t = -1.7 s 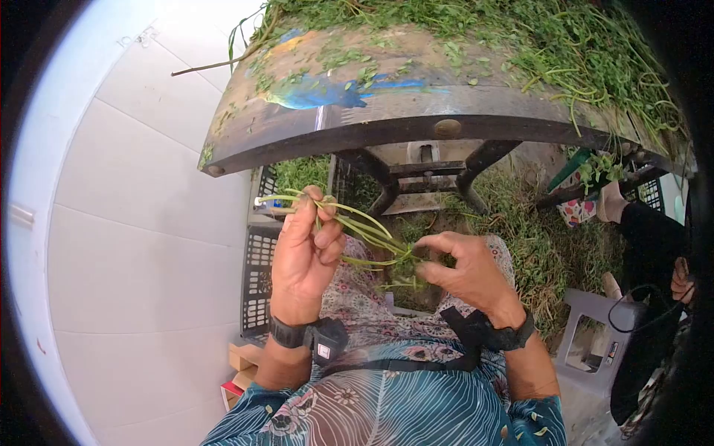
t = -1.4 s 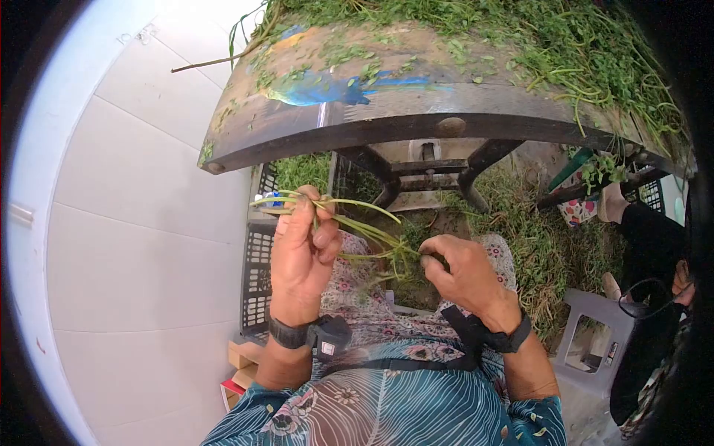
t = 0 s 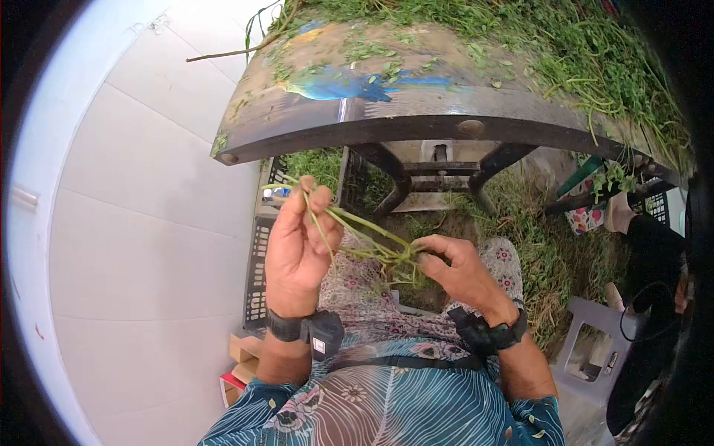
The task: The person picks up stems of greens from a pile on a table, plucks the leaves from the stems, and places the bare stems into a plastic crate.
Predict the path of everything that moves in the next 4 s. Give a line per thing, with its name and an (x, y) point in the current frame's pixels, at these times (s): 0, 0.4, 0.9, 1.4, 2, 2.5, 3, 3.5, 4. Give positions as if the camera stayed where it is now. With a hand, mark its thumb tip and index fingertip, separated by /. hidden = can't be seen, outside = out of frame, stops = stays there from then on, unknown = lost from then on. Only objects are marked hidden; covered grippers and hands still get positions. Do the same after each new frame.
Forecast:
bunch of thin green stems: (351, 226) (362, 235) (395, 258) (422, 273) (388, 235) (428, 233) (393, 228) (391, 229) (379, 230)
left hand: (292, 188)/(304, 186) (317, 194)/(331, 200) (417, 270)/(428, 257) (448, 305)/(460, 290) (392, 243)/(401, 240) (432, 248)/(432, 242) (393, 216)/(397, 221) (392, 216)/(394, 216) (368, 205)/(372, 202)
right hand: (422, 262)/(412, 253) (424, 271)/(414, 256) (423, 265)/(422, 261) (434, 244)/(432, 245) (478, 208)/(473, 219) (455, 207)/(444, 212) (457, 246)/(456, 235) (441, 263)/(442, 256) (436, 264)/(431, 258)

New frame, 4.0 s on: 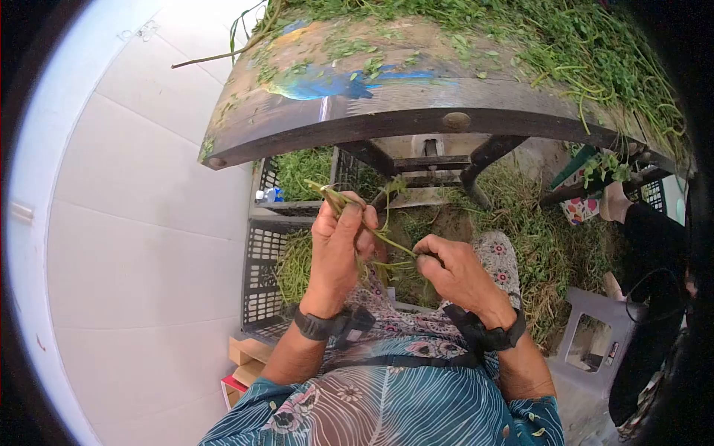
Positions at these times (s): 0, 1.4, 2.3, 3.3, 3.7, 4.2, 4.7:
bunch of thin green stems: (366, 229) (334, 222) (343, 231) (376, 239) (365, 247) (355, 242) (330, 241)
handful of plucked leaves: hidden (473, 264) (437, 263) hidden hidden (446, 250) (470, 272)
left hand: (354, 204)/(358, 200) (320, 194)/(324, 194) (332, 204)/(338, 203) (380, 232)/(388, 232) (365, 230)/(376, 235) (343, 207)/(356, 216) (301, 185)/(313, 188)
right hand: (426, 261)/(421, 255) (475, 239)/(463, 232) (430, 265)/(427, 254) (430, 266)/(425, 243) (418, 268)/(414, 253) (448, 234)/(442, 230) (461, 240)/(451, 238)

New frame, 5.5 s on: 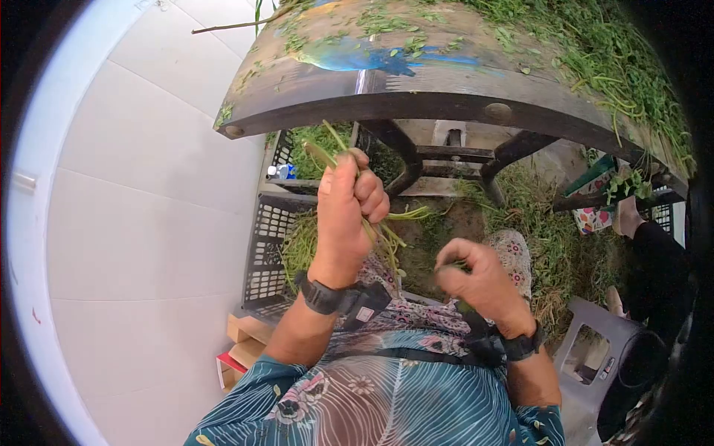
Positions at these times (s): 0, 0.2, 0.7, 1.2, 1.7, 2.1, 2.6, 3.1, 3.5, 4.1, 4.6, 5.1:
bunch of thin green stems: (368, 221) (380, 226) (369, 224) (367, 224) (372, 222) (377, 221) (382, 227) (372, 217) (384, 221) (395, 222) (378, 219) (263, 242)
handful of plucked leaves: (457, 270) (435, 273) (443, 275) (451, 269) (470, 288) (484, 279) (499, 267) (512, 256) (481, 279) (509, 271) (528, 265) (535, 267)
right hand: (439, 272)/(438, 265) (415, 277)/(418, 269) (424, 279)/(430, 268) (434, 270)/(433, 263) (462, 258)/(458, 277) (429, 272)/(420, 263) (434, 270)/(430, 267) (512, 227)/(503, 221) (470, 247)/(458, 242) (471, 256)/(464, 253) (531, 239)/(526, 230) (535, 243)/(534, 237)

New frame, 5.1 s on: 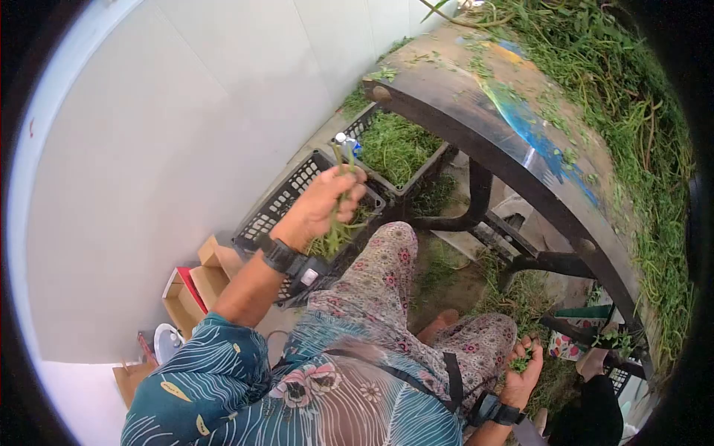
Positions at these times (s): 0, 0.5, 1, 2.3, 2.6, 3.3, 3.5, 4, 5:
handful of plucked leaves: (521, 360) (519, 355) hidden (391, 252) (394, 254) (397, 254) (397, 254) (398, 251) hidden
left hand: (355, 175)/(361, 178) (300, 178)/(295, 166) (498, 286)/(506, 288) (393, 231)/(401, 237) (397, 235)/(403, 240) (398, 232)/(405, 240) (398, 233)/(405, 240) (398, 231)/(406, 240) (379, 186)/(393, 192)
right hand: (532, 343)/(533, 338) (533, 333)/(531, 328) (508, 279)/(513, 264) (502, 329)/(499, 327) (503, 330)/(500, 326) (506, 326)/(502, 329) (506, 325)/(502, 327) (507, 328)/(502, 327) (511, 331)/(505, 330)

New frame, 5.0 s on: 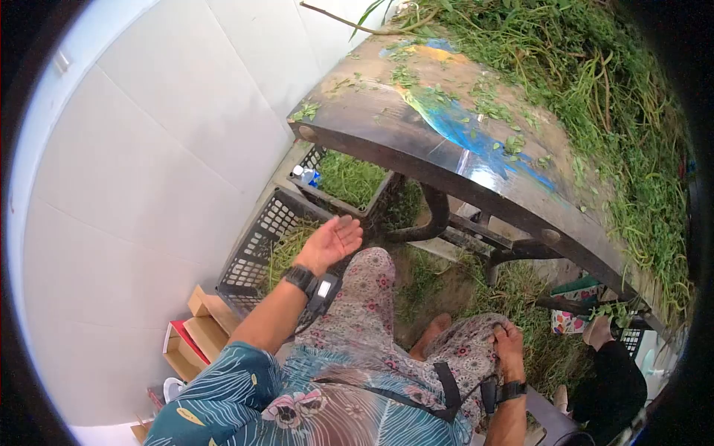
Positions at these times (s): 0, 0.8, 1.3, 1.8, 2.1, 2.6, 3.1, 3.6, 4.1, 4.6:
long leafy green stem: hidden hidden hidden hidden (589, 65) (614, 96) (526, 156) (496, 180) (459, 99) (467, 101)
left hand: (335, 215)/(350, 219) (443, 101)/(452, 112) (499, 130)/(495, 133) (495, 128)/(491, 127) (494, 122)/(491, 124) (493, 126)/(492, 126) (499, 121)/(493, 129) (508, 173)/(505, 156) (464, 97)/(467, 100) (470, 101)/(468, 102)
right hand: (498, 328)/(492, 327) (527, 317)/(526, 308) (625, 247)/(618, 225) (588, 80)/(601, 83) (587, 70)/(587, 76) (619, 114)/(617, 129) (518, 252)/(503, 236) (451, 275)/(456, 262) (455, 292)/(454, 276) (459, 308)/(450, 302)

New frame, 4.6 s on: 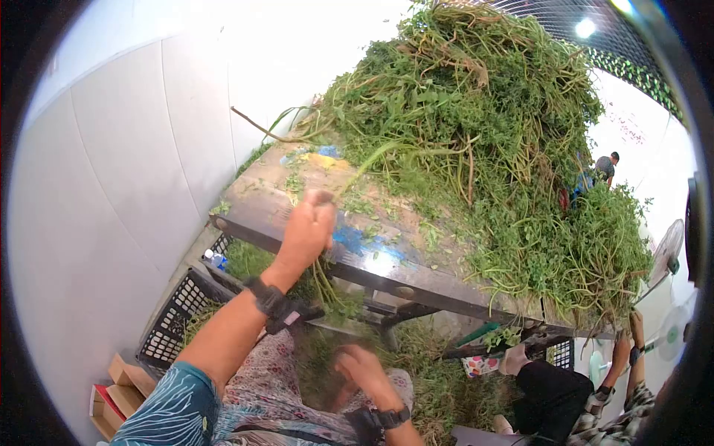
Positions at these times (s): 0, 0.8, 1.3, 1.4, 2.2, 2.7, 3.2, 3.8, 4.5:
long leafy green stem: (330, 205) (327, 232) (311, 348) (312, 351) (330, 400) (323, 399) (280, 354) (280, 371) (279, 367)
left hand: (331, 206)/(332, 205) (326, 240)/(327, 240) (310, 358)/(316, 360) (312, 362)/(319, 365) (321, 404)/(324, 406) (312, 402)/(314, 402) (283, 364)/(290, 367) (289, 383)/(293, 386) (285, 376)/(293, 381)
right hand: (343, 355)/(337, 353) (354, 376)/(350, 369) (362, 382)/(357, 376) (362, 378)/(356, 370) (377, 370)/(370, 365) (488, 357)/(487, 353) (464, 363)/(465, 357) (387, 380)/(385, 369) (369, 375)/(366, 371)

